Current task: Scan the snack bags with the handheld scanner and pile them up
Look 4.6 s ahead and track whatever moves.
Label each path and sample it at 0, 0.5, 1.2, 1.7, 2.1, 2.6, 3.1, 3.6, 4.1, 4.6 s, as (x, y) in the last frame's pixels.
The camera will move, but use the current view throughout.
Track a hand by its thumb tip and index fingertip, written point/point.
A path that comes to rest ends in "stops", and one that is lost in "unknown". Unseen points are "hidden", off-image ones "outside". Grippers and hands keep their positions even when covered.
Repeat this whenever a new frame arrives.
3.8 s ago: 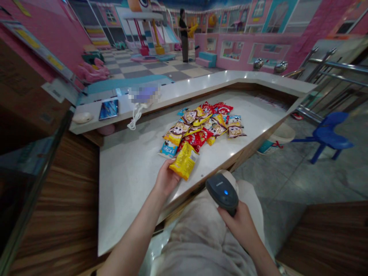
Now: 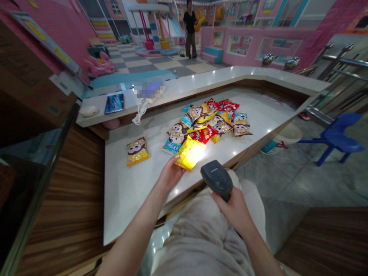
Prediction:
dark handheld barcode scanner: (217, 178) (217, 179) (213, 181) (212, 180) (211, 180) (210, 181) (210, 182) (216, 182) stops
yellow snack bag: (190, 153) (190, 154) (183, 155) (183, 154) (182, 154) (181, 155) (180, 154) (135, 146) (131, 144) (131, 144)
light blue snack bag: (174, 143) (174, 143) (174, 143) (174, 143) (174, 143) (174, 143) (174, 143) (174, 143) (175, 141) (183, 150)
left hand: (180, 157)/(184, 152) (180, 157)/(184, 153) (185, 159)/(181, 150) (186, 159)/(181, 150) (185, 159)/(180, 149) (183, 158)/(178, 148) (176, 155)/(174, 148) (149, 150)/(141, 140) (181, 150)/(177, 136) (176, 152)/(180, 150)
right hand: (213, 192)/(212, 192) (214, 194)/(212, 194) (210, 198)/(209, 197) (209, 196)/(208, 195) (209, 197)/(207, 195) (208, 199)/(205, 197) (208, 200)/(206, 198) (213, 198)/(212, 198) (212, 198)/(211, 199) (213, 195)/(211, 195)

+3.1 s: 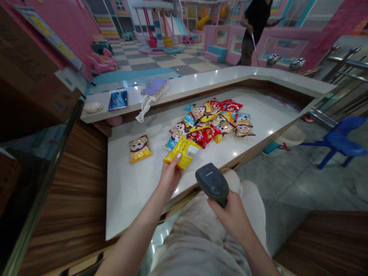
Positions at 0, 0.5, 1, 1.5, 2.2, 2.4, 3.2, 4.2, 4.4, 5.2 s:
dark handheld barcode scanner: (212, 182) (219, 181) (217, 182) (217, 179) (216, 177) (216, 177) (223, 180) (216, 180) (212, 180) (215, 180)
yellow snack bag: (183, 153) (138, 143) (118, 144) stops
light blue snack bag: (173, 141) (173, 141) (179, 140) (187, 149) (190, 150) (188, 150) (150, 146) stops
red snack bag: (195, 136) (195, 136) (195, 136) (195, 136) (195, 136) (195, 136) (195, 136) (195, 146) (194, 146) (187, 142)
left hand: (179, 153)/(177, 147) (152, 148)/(144, 137) (183, 148)/(180, 135) (179, 151)/(183, 149) (184, 157)/(187, 151) (181, 152)/(184, 149) (178, 148)/(175, 135) (189, 147)/(191, 145) (189, 147)/(190, 146) (182, 145)/(184, 142)
right hand: (211, 199)/(208, 197) (216, 197)/(214, 198) (215, 198)/(213, 198) (215, 195)/(213, 194) (212, 192)/(211, 192) (213, 193)/(212, 193) (219, 195)/(218, 196) (214, 194)/(213, 194) (210, 195)/(209, 193) (214, 196)/(211, 194)

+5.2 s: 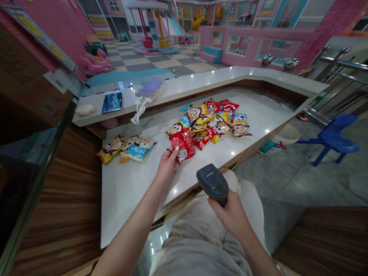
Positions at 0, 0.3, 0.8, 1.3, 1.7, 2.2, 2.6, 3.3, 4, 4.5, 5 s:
dark handheld barcode scanner: (213, 182) (219, 183) (218, 182) (217, 182) (215, 183) (207, 181) (207, 181) (218, 182) (223, 182) (221, 181) (216, 179)
red snack bag: (182, 145) (146, 138) (139, 141) stops
yellow snack bag: (175, 129) (175, 129) (177, 128) (185, 138) (193, 150) (191, 150) (191, 150) (150, 146) (156, 152) stops
red snack bag: (203, 137) (203, 137) (203, 137) (203, 137) (203, 137) (203, 137) (203, 137) (203, 137) (205, 136) (202, 147) (201, 147)
left hand: (178, 147)/(181, 144) (148, 146)/(147, 136) (181, 137)/(176, 124) unknown
right hand: (211, 198)/(209, 196) (216, 198)/(214, 197) (216, 198)/(213, 196) (214, 198)/(212, 195) (212, 199)/(211, 197) (205, 197)/(204, 195) (205, 197)/(203, 195) (215, 197)/(214, 197) (221, 197)/(220, 200) (218, 196)/(218, 198) (213, 194)/(212, 194)

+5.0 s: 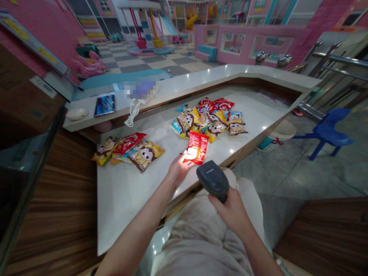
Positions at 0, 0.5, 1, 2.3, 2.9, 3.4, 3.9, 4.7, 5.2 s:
red snack bag: (197, 148) (195, 148) (135, 143) (137, 145) stops
yellow snack bag: (187, 120) (187, 120) (187, 120) (190, 140) (192, 149) (193, 148) (190, 150) (190, 150) (182, 145)
left hand: (187, 151)/(193, 149) (187, 151)/(191, 150) (144, 152)/(141, 141) (181, 144)/(182, 140) (186, 152)/(186, 146) (186, 152)/(185, 147) (188, 152)/(185, 146) (186, 151)/(188, 149) (177, 148)/(178, 143)

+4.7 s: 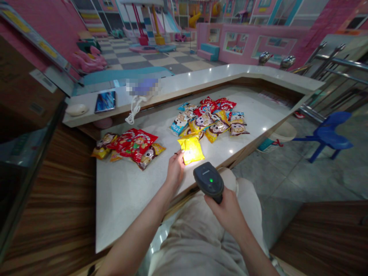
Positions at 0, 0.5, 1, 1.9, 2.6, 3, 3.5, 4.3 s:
dark handheld barcode scanner: (209, 180) (213, 181) (215, 181) (219, 181) stops
yellow snack bag: (191, 150) (184, 144) (124, 142) stops
yellow snack bag: (203, 120) (203, 120) (203, 120) (198, 120) (194, 152) (194, 152) (129, 143) (102, 162)
left hand: (187, 151)/(188, 148) (178, 147)/(178, 142) (134, 146)/(129, 135) (201, 127)/(199, 118) (193, 153)/(193, 150) (193, 153)/(193, 150) (143, 147)/(134, 135) (188, 143)/(190, 128)
right hand: (207, 195)/(205, 191) (211, 196)/(208, 193) (212, 196)/(210, 195) (217, 196)/(214, 195) (215, 194)/(213, 193) (215, 194)/(214, 193) stops

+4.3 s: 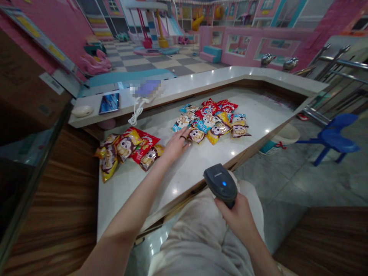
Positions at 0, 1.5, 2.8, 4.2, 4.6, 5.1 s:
yellow snack bag: (195, 135) (194, 154) (128, 141) (117, 143) stops
light blue snack bag: (181, 123) (181, 123) (181, 123) (192, 150) stops
left hand: (190, 145)/(191, 129) (194, 151)/(193, 148) (149, 143)/(131, 128) (191, 153)/(191, 148) (192, 157)/(191, 149) (188, 151)/(189, 146)

